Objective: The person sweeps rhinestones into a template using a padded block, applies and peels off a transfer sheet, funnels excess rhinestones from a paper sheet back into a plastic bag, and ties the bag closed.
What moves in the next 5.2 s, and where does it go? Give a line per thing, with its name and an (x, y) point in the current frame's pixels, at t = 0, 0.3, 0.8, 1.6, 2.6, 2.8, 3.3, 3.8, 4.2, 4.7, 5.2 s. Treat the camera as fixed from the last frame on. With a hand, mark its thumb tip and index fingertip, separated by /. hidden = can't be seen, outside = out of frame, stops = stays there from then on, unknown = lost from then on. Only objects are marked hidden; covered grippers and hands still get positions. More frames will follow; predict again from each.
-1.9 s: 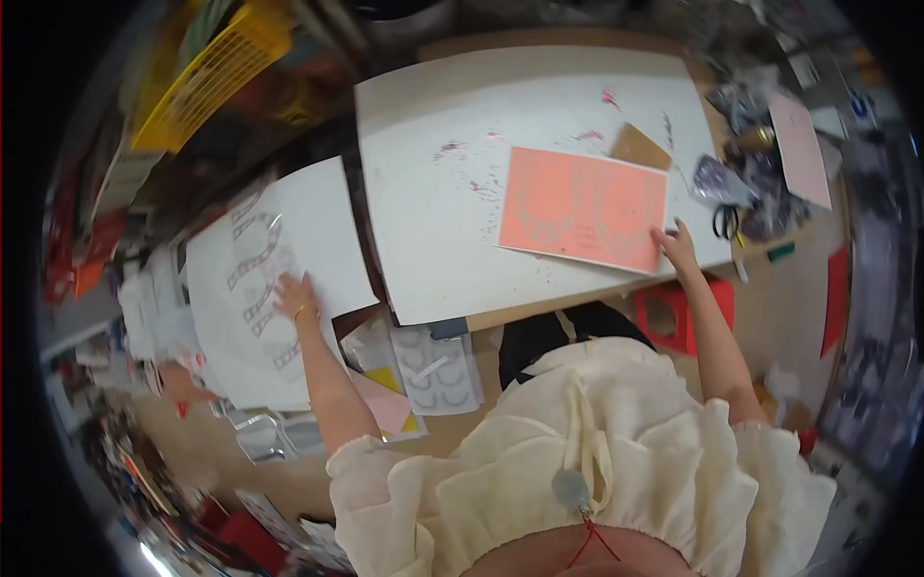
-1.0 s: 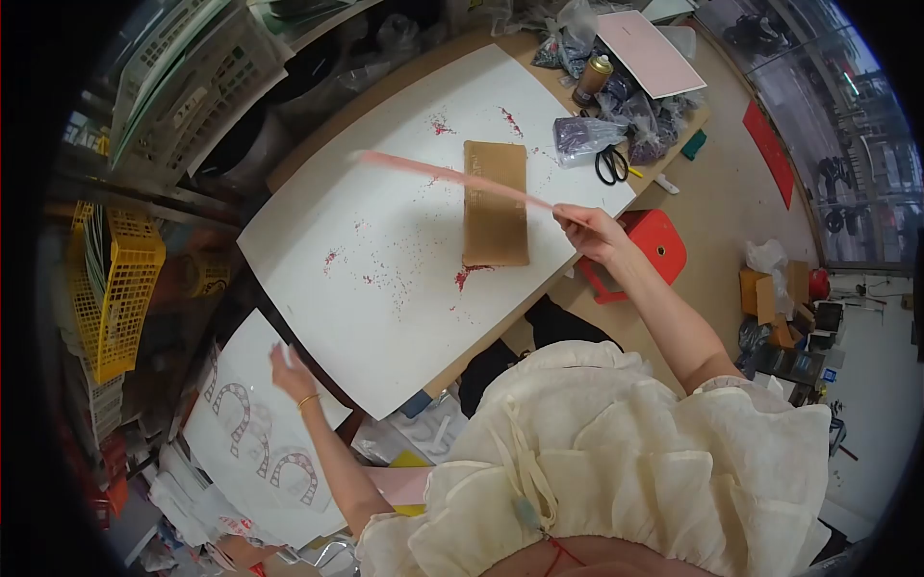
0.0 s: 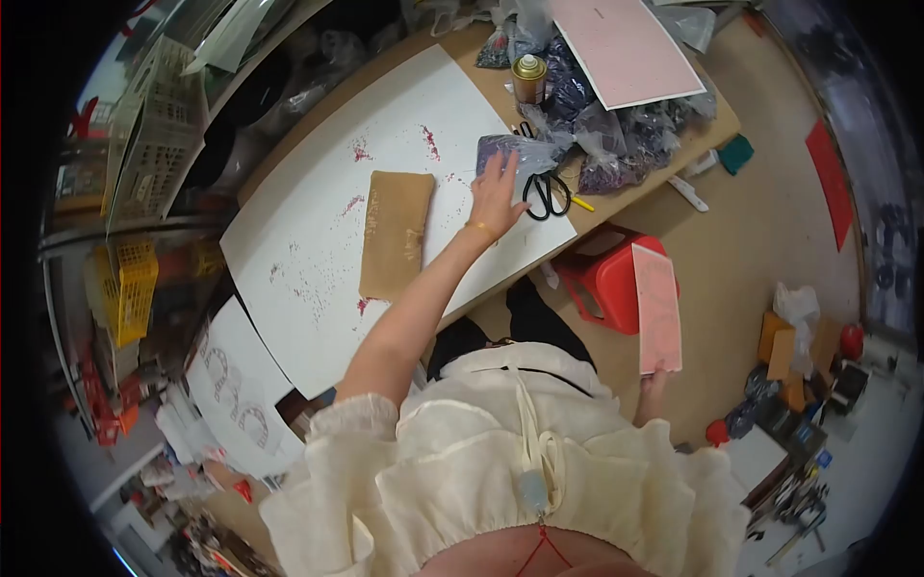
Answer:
salmon-pink rhinestone template: (657, 309) (650, 298) (635, 290) stops
small clear plastic bag of rhinestones: (511, 156) (505, 154) (433, 187) (436, 286) (440, 281) (441, 276) (440, 260) (423, 282) (444, 265) (426, 287) (388, 359)
black scissors: (543, 186) (543, 186) (537, 182) (538, 161) (504, 202) stops
left hand: (520, 196)/(515, 155) (521, 161)/(522, 133) (418, 184)/(422, 183) (407, 281)/(419, 281) (424, 288)/(418, 291) (426, 293)/(422, 288) (417, 282)/(418, 278) (416, 274)/(423, 273) (420, 268)/(421, 261) (402, 282)/(403, 271) (357, 351)/(367, 352)
right hand: (659, 352)/(665, 344) (660, 317)/(667, 312) (549, 211)/(546, 185) (541, 182)/(536, 157) (445, 267)/(443, 267) (452, 273)/(448, 265) (457, 242)/(452, 238) (440, 274)/(440, 280) (460, 239)/(456, 248) (529, 182)/(520, 158) (532, 189)/(521, 170)

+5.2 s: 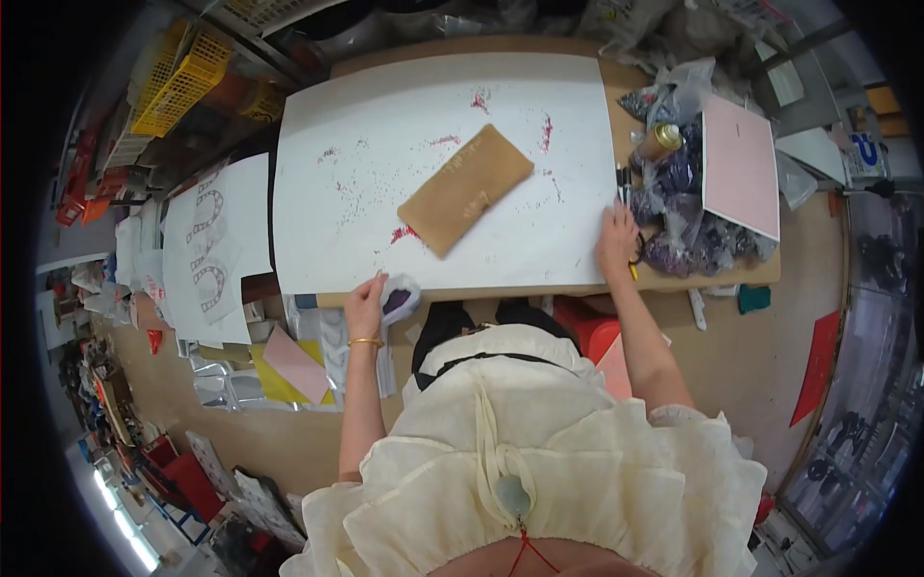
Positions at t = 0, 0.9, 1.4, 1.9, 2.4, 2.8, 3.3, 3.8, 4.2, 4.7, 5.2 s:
small clear plastic bag of rhinestones: (399, 299) (393, 313) (378, 317) stops
large white paper sheet: (448, 173) (452, 178) (442, 182) (434, 185) (432, 177) (433, 179) (422, 171) (422, 168) (422, 166) (417, 163) (405, 160)
left hand: (379, 275)/(383, 280) (377, 279)/(378, 299) (362, 291)/(362, 311) (360, 294)/(361, 314) (360, 301)/(359, 321) stops
right hand: (606, 229)/(607, 209) (615, 244)/(620, 224) (605, 229)/(610, 217) (612, 178)/(615, 173) (559, 96)/(570, 75) (504, 116)/(496, 92) (487, 53)/(489, 50) (494, 71)/(491, 70) (471, 104)/(462, 91) (523, 49)/(524, 48) (451, 83)/(446, 72)

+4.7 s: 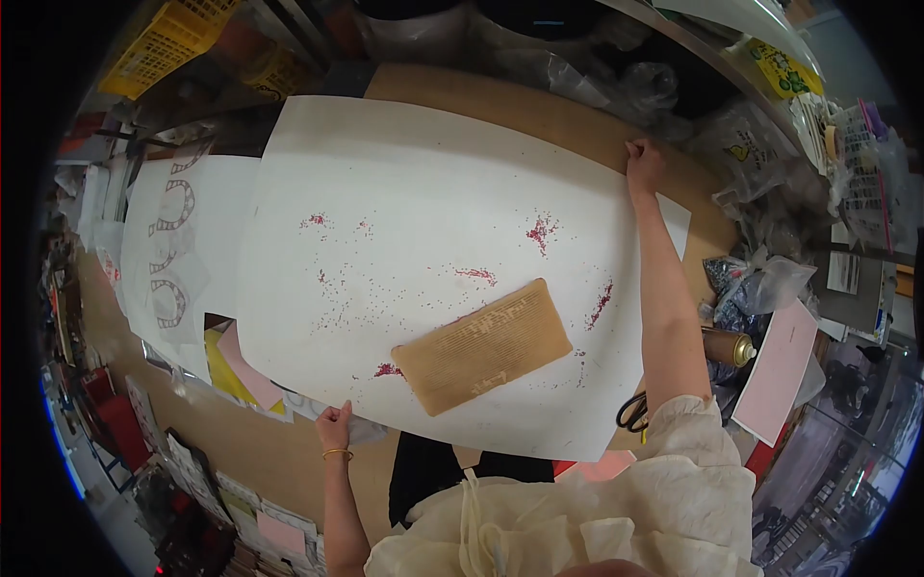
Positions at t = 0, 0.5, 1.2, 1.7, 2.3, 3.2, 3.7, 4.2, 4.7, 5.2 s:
tan and pink padded block: (482, 346) (482, 346) (478, 354) (541, 307) (670, 300) (688, 296) (582, 319) (587, 292) (690, 263) (690, 263)
small clear plastic bag of rhinestones: (365, 431) (365, 430) (329, 421) (268, 386) (267, 378) (270, 392) (281, 417) (329, 461) (296, 396) (294, 396)
large white paper sheet: (456, 274) (443, 271) (411, 310) (419, 304) (441, 296) (452, 300) (425, 307) (425, 307) (444, 294) (452, 290)
loose red rhinestones: (455, 288) (455, 288) (455, 288) (455, 288) (455, 288) (455, 288) (455, 288) (455, 288) (455, 288) (464, 327)
left hand: (346, 403)/(343, 422) (349, 403)/(346, 422) (309, 403)/(309, 404) (256, 366)/(259, 361) (249, 345)/(262, 356) (250, 358)/(256, 366) (261, 401)/(257, 392) (310, 438)/(308, 426) (288, 372)/(288, 365) (288, 366)/(291, 362)
right hand: (631, 148)/(631, 145) (536, 172)/(533, 149) (502, 385)/(448, 352) (527, 344)/(529, 318) (646, 322)/(678, 303) (703, 329)/(687, 315) (597, 369)/(579, 342) (577, 347)/(608, 313) (633, 389)/(642, 391) (628, 402)/(642, 402)

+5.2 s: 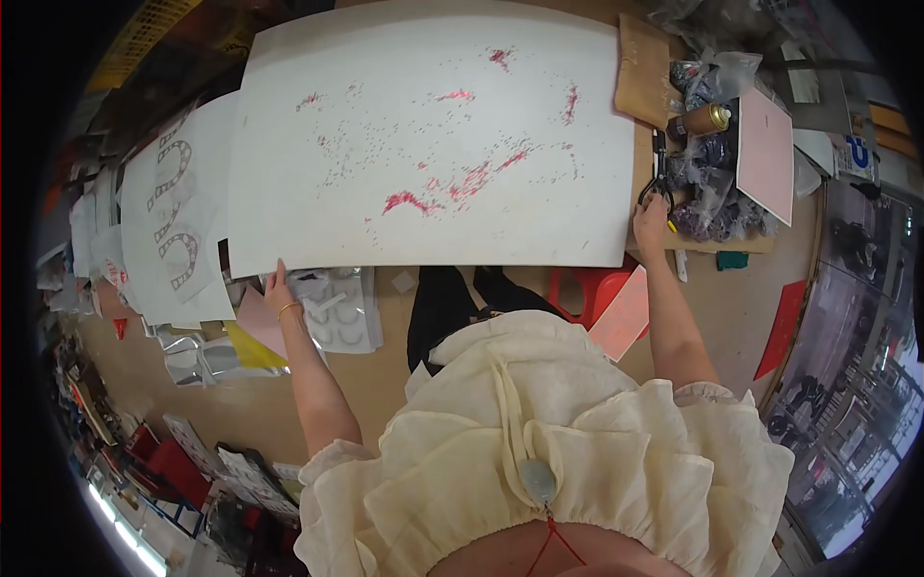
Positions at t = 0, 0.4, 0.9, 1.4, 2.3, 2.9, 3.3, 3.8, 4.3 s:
small clear plastic bag of rhinestones: (309, 287) (312, 304) (323, 313) (335, 304) (351, 249) (381, 241) (383, 249) (388, 241) (381, 247)
large white paper sheet: (437, 140) (431, 151) (432, 140) (445, 133) (475, 114) (481, 106) (482, 103) (483, 99) (489, 119)
loose red rhinestones: (455, 156) (449, 165) (445, 154) (432, 159) (469, 120) (477, 106) stops
left hand: (298, 255)/(301, 255) (289, 277)/(294, 278) (293, 293)/(294, 288) (309, 286)/(307, 276) (317, 222)/(317, 218) (359, 237)/(350, 212) (359, 250)/(359, 241) (384, 264)/(394, 261) (373, 250)/(373, 250)
right hand: (633, 200)/(647, 201) (615, 205)/(626, 203) (649, 177)/(649, 162) (673, 161)/(676, 139) (678, 172)/(680, 151) (673, 172)/(677, 155) (674, 173)/(679, 158) (674, 196)/(679, 176) (666, 218)/(671, 201)

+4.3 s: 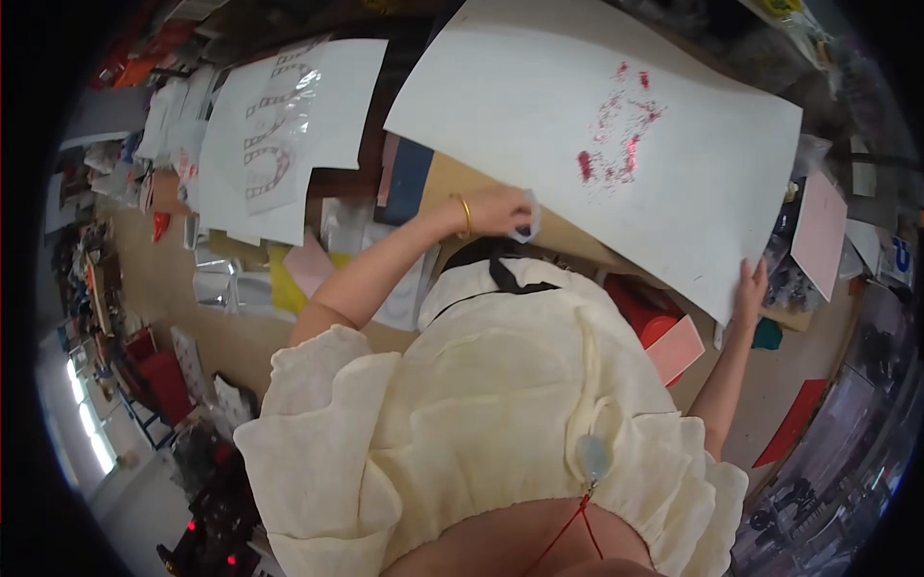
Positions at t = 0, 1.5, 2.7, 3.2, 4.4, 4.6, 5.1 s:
large white paper sheet: (606, 144) (608, 124) (530, 105) (520, 84) (517, 109) (521, 99) (514, 87)
loose red rhinestones: (618, 133) (620, 123) (558, 100) (567, 88) (574, 112) (573, 128) hidden
left hand: (526, 214)/(521, 215) (453, 127)/(454, 121) (325, 137)/(331, 130) (303, 139)/(303, 120) (352, 177)/(346, 156) (358, 180)/(349, 156) (355, 187)/(347, 163)
right hand: (743, 264)/(748, 252) (762, 265)/(766, 254) (767, 285)/(775, 267) (767, 320)/(778, 302) (742, 313)/(755, 292) stops

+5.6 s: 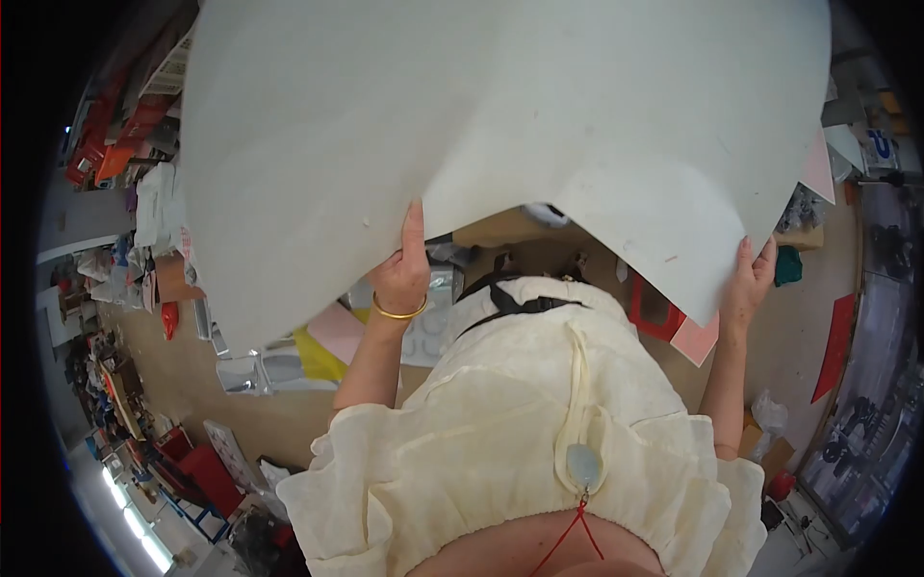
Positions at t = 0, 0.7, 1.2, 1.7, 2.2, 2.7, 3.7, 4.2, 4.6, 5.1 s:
small clear plastic bag of rhinestones: (546, 215) (538, 228) (528, 279) (644, 175) (652, 189) (668, 204) (643, 201) (642, 204) (656, 193) (690, 188)
large white paper sheet: (520, 104) (566, 124) (593, 130) (624, 137) (624, 137) (624, 137) (635, 124) (656, 135) stops
small white tie band: hidden hidden hidden hidden hidden hidden hidden hidden (754, 210) (731, 183)
left hand: (411, 217)/(401, 198) (533, 230)/(512, 216) (504, 267)/(502, 260) (634, 179)/(629, 173) (617, 185)/(614, 171) (662, 211)/(666, 167) (641, 172)/(641, 187) (640, 172)/(639, 193) (663, 166)/(663, 183) (708, 182)/(703, 184)
right hand: (743, 241)/(749, 225) (738, 189)/(742, 170) (735, 175)/(737, 158) (660, 186)/(648, 175) (684, 191)/(682, 186) (679, 187)/(676, 183) (727, 205)/(717, 194) (731, 209)/(732, 205) (755, 206)/(753, 203) (735, 184)/(733, 177)

